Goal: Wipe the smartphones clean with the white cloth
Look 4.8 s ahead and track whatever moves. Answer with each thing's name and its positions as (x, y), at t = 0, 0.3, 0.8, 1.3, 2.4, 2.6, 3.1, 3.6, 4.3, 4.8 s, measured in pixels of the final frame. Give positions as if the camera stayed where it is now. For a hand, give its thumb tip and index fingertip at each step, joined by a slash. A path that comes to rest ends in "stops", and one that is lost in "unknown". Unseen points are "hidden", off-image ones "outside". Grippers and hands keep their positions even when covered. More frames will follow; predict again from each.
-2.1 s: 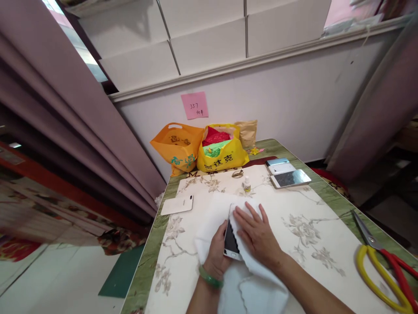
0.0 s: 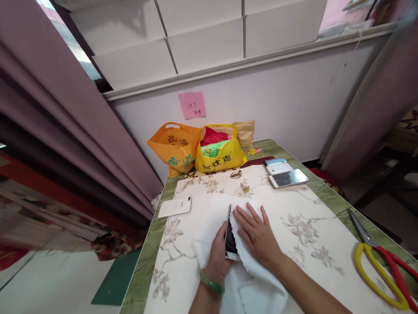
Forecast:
white smartphone with rose-gold back: (231, 235) (225, 228) (228, 230) (227, 213) (225, 227) (223, 222) (224, 224) stops
white cloth: (248, 270) (244, 264) (246, 269) (247, 276) stops
left hand: (229, 222)/(236, 218) (222, 220)/(229, 218) (225, 221)/(232, 217) (224, 221)/(233, 218) (221, 220)/(230, 217) (222, 221)/(231, 219) (222, 220)/(233, 218) (223, 220)/(233, 218) (221, 220)/(230, 218) (220, 220)/(227, 219)
right hand: (241, 231)/(233, 214) (241, 241)/(231, 232) (236, 239)/(227, 220) (233, 258)/(224, 233) (237, 254)/(229, 238) (236, 261)/(224, 244) (237, 258)/(227, 246) (237, 251)/(228, 241) (238, 252)/(228, 245) (239, 248)/(232, 243)

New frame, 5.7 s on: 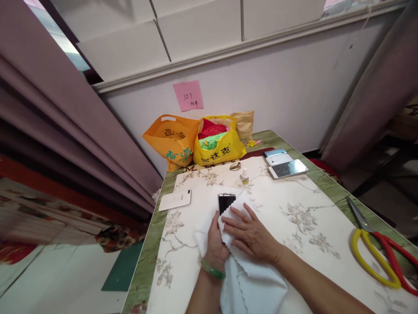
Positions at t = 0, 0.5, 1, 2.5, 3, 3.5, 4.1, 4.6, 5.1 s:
white smartphone with rose-gold back: (226, 205) (226, 211) (225, 218) (228, 221) (229, 221) (228, 220) (227, 216) (231, 218) (236, 233)
white cloth: (247, 264) (246, 265) (247, 262) (246, 263) (248, 262) (247, 261) (248, 259) (251, 256) (251, 261)
left hand: (224, 212)/(233, 209) (224, 212)/(233, 211) (221, 211)/(229, 209) (223, 212)/(229, 209) (224, 212)/(229, 211) (223, 212)/(228, 210) (219, 211)/(228, 206) (224, 212)/(238, 213) (237, 220)/(241, 216)
right hand: (234, 243)/(223, 228) (235, 245)/(225, 236) (237, 242)/(229, 234) (236, 237)/(228, 218) (240, 227)/(230, 214) (239, 227)/(230, 213) (246, 214)/(241, 206) (264, 204)/(260, 196) (249, 221)/(237, 211)

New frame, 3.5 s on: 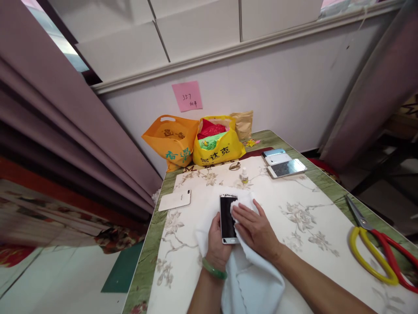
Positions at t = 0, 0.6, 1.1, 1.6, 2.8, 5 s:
white smartphone with rose-gold back: (228, 220) (227, 215) (231, 217) (235, 232) (229, 203) hidden
white cloth: (247, 260) (247, 257) (250, 254) (251, 259) (248, 261) (245, 251)
left hand: (223, 212)/(228, 210) (219, 211)/(227, 206) (224, 212)/(238, 213) (236, 219)/(241, 215) (223, 213)/(228, 212) unknown
right hand: (239, 226)/(229, 213) (246, 213)/(241, 205) (264, 203)/(260, 195) (248, 220)/(236, 211) (237, 232)/(225, 220) (243, 210)/(243, 198)

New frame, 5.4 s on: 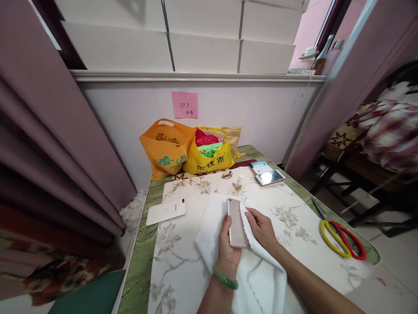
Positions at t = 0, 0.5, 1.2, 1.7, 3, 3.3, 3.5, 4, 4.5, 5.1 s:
white smartphone with rose-gold back: (236, 223) (233, 217) (230, 216) (231, 215) (245, 220) (249, 220) (245, 217) (242, 214) (239, 226) (235, 218)
white cloth: (252, 255) (253, 255) (251, 251) (250, 250) (261, 248) (259, 251) (257, 247) (262, 242) (263, 247) (256, 246)
left hand: (230, 217)/(232, 210) (223, 213)/(235, 207) (222, 213)/(235, 208) (225, 213)/(235, 209) (242, 213)/(244, 212) (247, 218)/(241, 211) (246, 223)/(238, 215) (240, 225)/(238, 210) (244, 227)/(242, 215) (231, 218)/(231, 217)
right hand: (247, 213)/(244, 209) (251, 214)/(246, 208) (246, 236)/(240, 226) (246, 236)/(240, 227) (254, 223)/(248, 215) (265, 196)/(261, 195) (270, 196)/(266, 195) (264, 203)/(260, 197) (251, 210)/(245, 206) (264, 197)/(261, 198)

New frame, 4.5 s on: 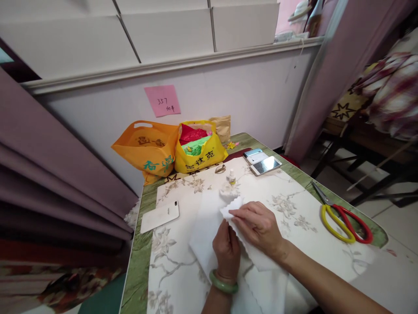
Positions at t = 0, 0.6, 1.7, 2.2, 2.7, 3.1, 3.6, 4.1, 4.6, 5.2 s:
white smartphone with rose-gold back: (229, 229) (225, 220) (229, 226) (225, 218) (226, 222) (225, 220) (226, 220) (229, 217) (226, 227) (225, 220)
white cloth: (250, 255) (248, 248) (246, 253) (245, 258) (250, 250) (247, 253) (243, 266) (243, 267) (246, 254) (248, 251)
left hand: (235, 229)/(232, 216) (219, 221)/(221, 218) (223, 216)/(229, 217) (220, 215)/(226, 219) (215, 213)/(224, 209) (219, 213)/(226, 208) (221, 214)/(228, 211) (224, 215)/(231, 213) (226, 215)/(232, 212) (218, 213)/(228, 207)
right hand: (238, 213)/(231, 209) (254, 193)/(252, 195) (234, 213)/(231, 212) (237, 240)/(231, 235) (255, 194)/(253, 195) (245, 216)/(241, 211) (234, 246)/(220, 233) (234, 258)/(220, 233) (234, 237)/(224, 218) (256, 219)/(248, 210)

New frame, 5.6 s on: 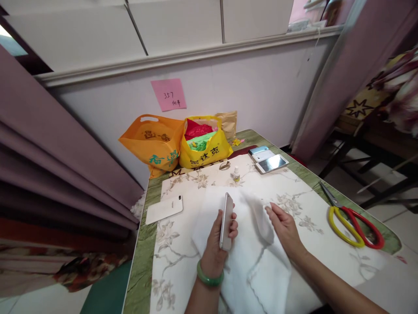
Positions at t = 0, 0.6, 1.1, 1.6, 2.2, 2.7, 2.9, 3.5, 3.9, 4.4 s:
white smartphone with rose-gold back: (227, 222) (235, 230) (237, 231) (233, 233) (230, 216) (223, 210) (225, 207) (228, 222) (231, 226) (233, 221)
white cloth: (251, 247) (249, 249) (250, 249) (250, 249) (254, 246) (246, 262) (246, 265) (248, 255) (249, 250) (250, 247)
left hand: (224, 211)/(234, 209) (233, 217)/(236, 212) (237, 218)/(239, 209) (235, 218)/(243, 216) (222, 211)/(226, 206) (217, 211)/(221, 208) (216, 209)/(223, 207) (218, 207)/(230, 205) (219, 206)/(233, 207) (219, 207)/(234, 204)
right hand: (265, 212)/(259, 204) (242, 220)/(230, 207) (246, 207)/(235, 200) (243, 209)/(244, 221) (274, 193)/(266, 195) (239, 247)/(226, 234) (236, 248)/(222, 229) (236, 229)/(227, 210) (237, 226)/(227, 213) (246, 199)/(243, 195)

